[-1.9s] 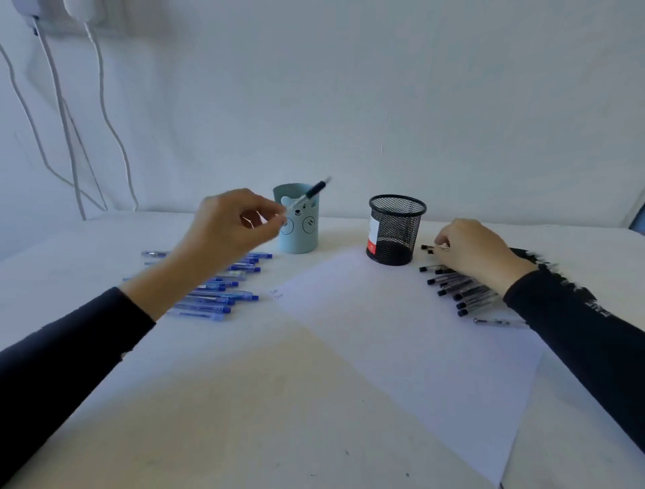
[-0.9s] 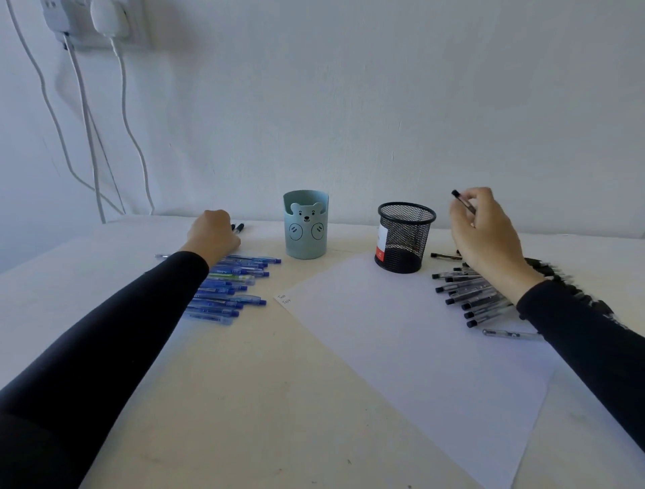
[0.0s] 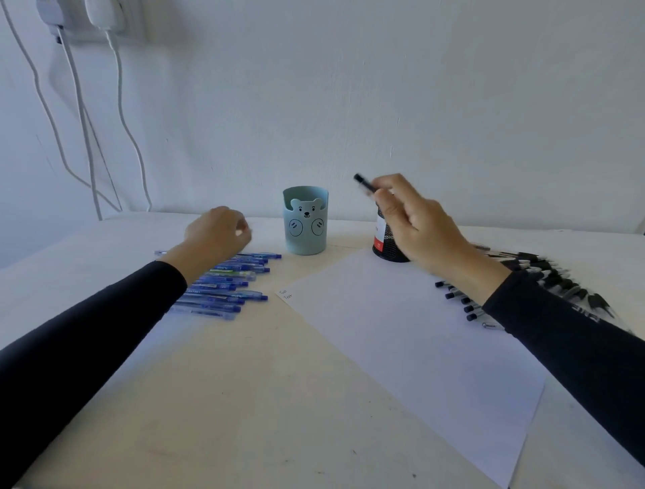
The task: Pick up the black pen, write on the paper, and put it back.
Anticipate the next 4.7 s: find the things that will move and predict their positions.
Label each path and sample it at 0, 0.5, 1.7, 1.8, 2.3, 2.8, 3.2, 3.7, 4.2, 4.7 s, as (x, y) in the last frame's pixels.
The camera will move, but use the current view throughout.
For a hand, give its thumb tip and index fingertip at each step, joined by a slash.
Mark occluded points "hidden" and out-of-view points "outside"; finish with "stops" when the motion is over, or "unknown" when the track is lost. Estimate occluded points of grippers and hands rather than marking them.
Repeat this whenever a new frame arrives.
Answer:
black pen with clear barrel: (383, 197) (348, 222) (325, 253) stops
left hand: (249, 226)/(243, 231) (275, 264)/(276, 261) (261, 280)/(280, 287) (257, 282)/(280, 289) (267, 291)/(278, 287) stops
right hand: (378, 191)/(371, 199) (320, 191)/(301, 222) (292, 267)/(312, 275) (291, 267)/(312, 274) (289, 266)/(309, 275) (286, 270)/(307, 279) (289, 270)/(308, 277) (290, 271)/(312, 276) stops

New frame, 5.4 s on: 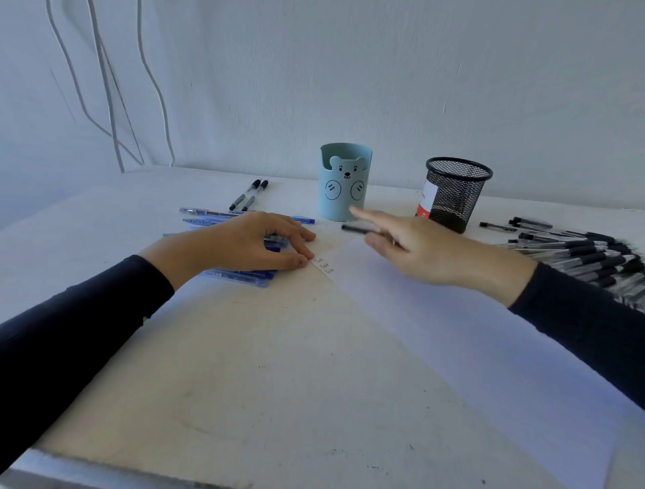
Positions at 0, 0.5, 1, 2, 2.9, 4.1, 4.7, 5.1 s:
black pen with clear barrel: (375, 234) (384, 267) (403, 267) (261, 179) (254, 187) (244, 196) stops
black pen with clear barrel: hidden hidden (520, 222) (520, 220) (529, 157) (377, 212) (366, 218) (365, 219)
left hand: (304, 260)/(315, 257) (310, 261)/(317, 256) (375, 268)/(377, 252) (258, 192)/(252, 201) (257, 203)/(247, 210) (319, 250)/(309, 214) (312, 251)/(295, 212) (311, 251)/(294, 211)
right hand: (365, 236)/(346, 217) (374, 265)/(361, 255) (545, 226)/(527, 212) (534, 230)/(523, 234) (490, 132)/(503, 169) (320, 237)/(354, 243) (323, 243)/(352, 253) (322, 243)/(349, 255)

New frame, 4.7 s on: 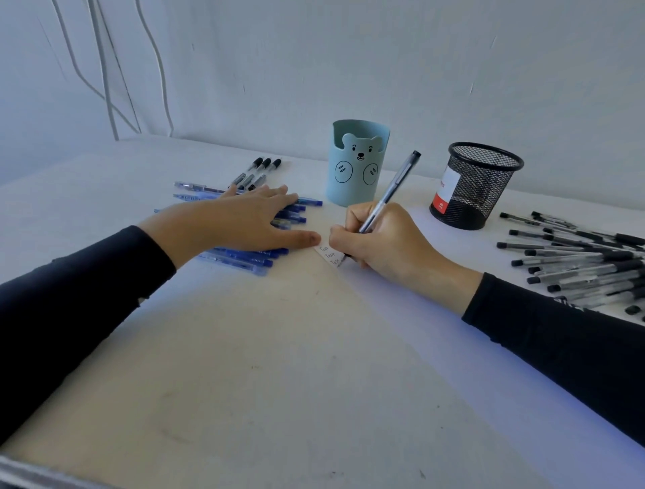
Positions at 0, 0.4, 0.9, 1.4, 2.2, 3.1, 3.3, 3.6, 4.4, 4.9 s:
black pen with clear barrel: (381, 206) (379, 206) (381, 206) (383, 205) (391, 179) (401, 261) (408, 261) (408, 261) (304, 80) (245, 153)
black pen with clear barrel: hidden hidden hidden hidden hidden hidden hidden (545, 223) (603, 144) (444, 237)
left hand: (317, 238)/(300, 194) (316, 238)/(300, 193) (315, 239)/(300, 194) (315, 239)/(300, 194) (317, 241)/(300, 194) (320, 235)/(297, 195) (316, 236)/(297, 194) (396, 242)/(388, 230) (299, 97)/(299, 100) (226, 166)/(223, 172)
right hand: (330, 231)/(362, 244) (329, 230)/(358, 246) (330, 232)/(364, 243) (334, 233)/(368, 244) (342, 188)/(354, 214) (394, 252)/(375, 239) (454, 227)/(432, 232) (544, 208)/(522, 217) (590, 107)/(605, 105) (391, 245)/(408, 229)

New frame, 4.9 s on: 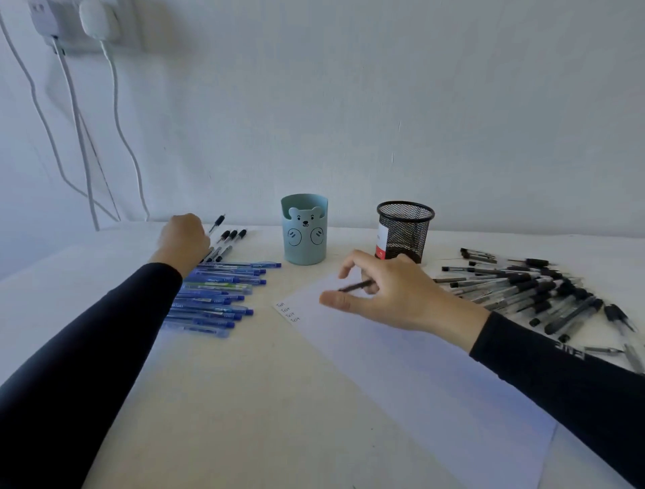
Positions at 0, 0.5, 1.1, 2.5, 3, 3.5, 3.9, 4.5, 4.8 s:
black pen with clear barrel: (211, 231) (209, 238) (206, 247) stops
black pen with clear barrel: (369, 283) (374, 259) (335, 268) (324, 270) (326, 270) (326, 269) (320, 244) (348, 308) (350, 296)
left hand: (195, 242)/(193, 249) (220, 232)/(218, 242) (283, 296)/(279, 275) (282, 303)/(275, 281) stops
right hand: (325, 296)/(344, 280) (350, 252)/(332, 248) (280, 290)/(305, 296) (290, 290)/(316, 299) (292, 290)/(316, 299) (294, 291)/(318, 298) (300, 232)/(305, 250) (338, 310)/(336, 304) (342, 301)/(336, 295)

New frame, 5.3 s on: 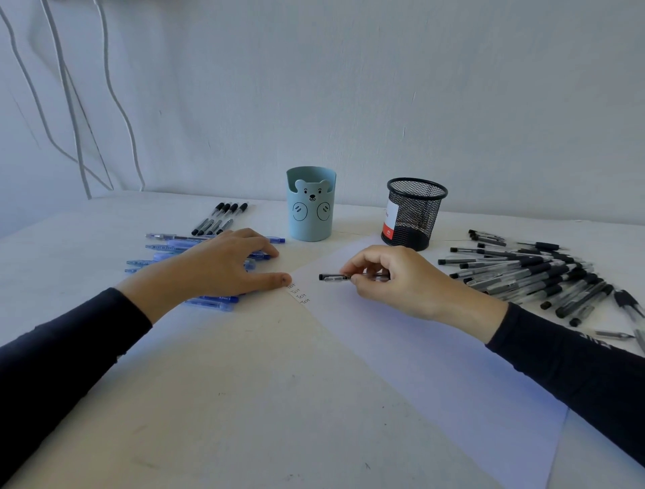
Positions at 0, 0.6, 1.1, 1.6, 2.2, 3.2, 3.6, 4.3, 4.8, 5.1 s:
black pen with clear barrel: (361, 276) (357, 290) (359, 269) (235, 199) (235, 207) (205, 218) stops
black pen with clear barrel: hidden hidden (469, 245) (419, 193) (382, 244) (365, 253) (349, 245) (343, 251) stops
left hand: (291, 277)/(280, 256) (306, 271)/(304, 259) (339, 274)/(346, 269) (229, 207)/(225, 219) (234, 218)/(228, 225) (275, 241)/(270, 241) (295, 275)/(284, 257) stops
right hand: (352, 279)/(341, 276) (409, 241)/(413, 249) (462, 237)/(461, 240) (411, 185)/(412, 179) (347, 262)/(362, 232) (318, 269)/(320, 274) (306, 266)/(335, 273) (299, 273)/(326, 278) (301, 273)/(330, 278) (302, 271)/(331, 277)

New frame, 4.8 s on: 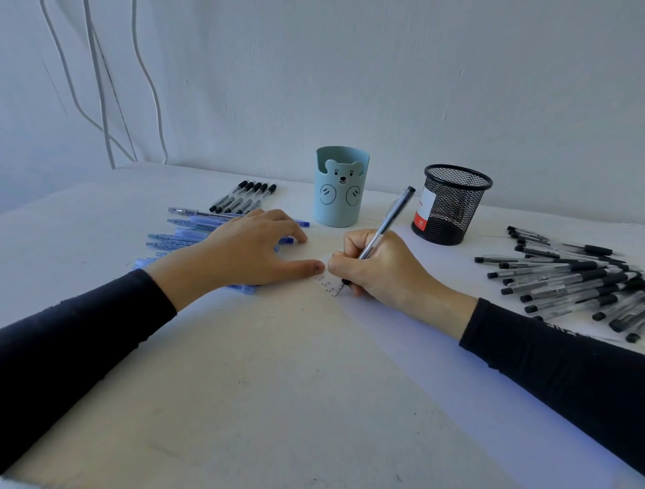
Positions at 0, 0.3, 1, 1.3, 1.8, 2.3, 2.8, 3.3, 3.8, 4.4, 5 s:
black pen with clear barrel: (376, 239) (377, 240) (377, 239) (383, 235) (384, 199) (389, 289) (412, 287) (295, 103) (276, 186) (255, 190) (228, 195)
black pen with clear barrel: hidden hidden hidden hidden hidden hidden (504, 262) (494, 245) (435, 252) (442, 252) (402, 244)
left hand: (322, 263)/(309, 243) (323, 263)/(308, 242) (325, 263)/(309, 242) (323, 263)/(308, 242) (321, 264)/(309, 244) (322, 266)/(309, 244) (391, 295)/(383, 278) (286, 121)/(286, 129) (270, 199)/(263, 202) (278, 196)/(264, 205) (323, 268)/(314, 247)
right hand: (327, 260)/(360, 268) (329, 258)/(362, 267) (331, 257)/(363, 264) (338, 245)/(359, 265) (372, 191)/(365, 190) (378, 283)/(358, 256) (507, 247)/(522, 264) (479, 236)/(476, 240) (402, 245)/(412, 250) (402, 255)/(389, 217) (325, 263)/(360, 271)

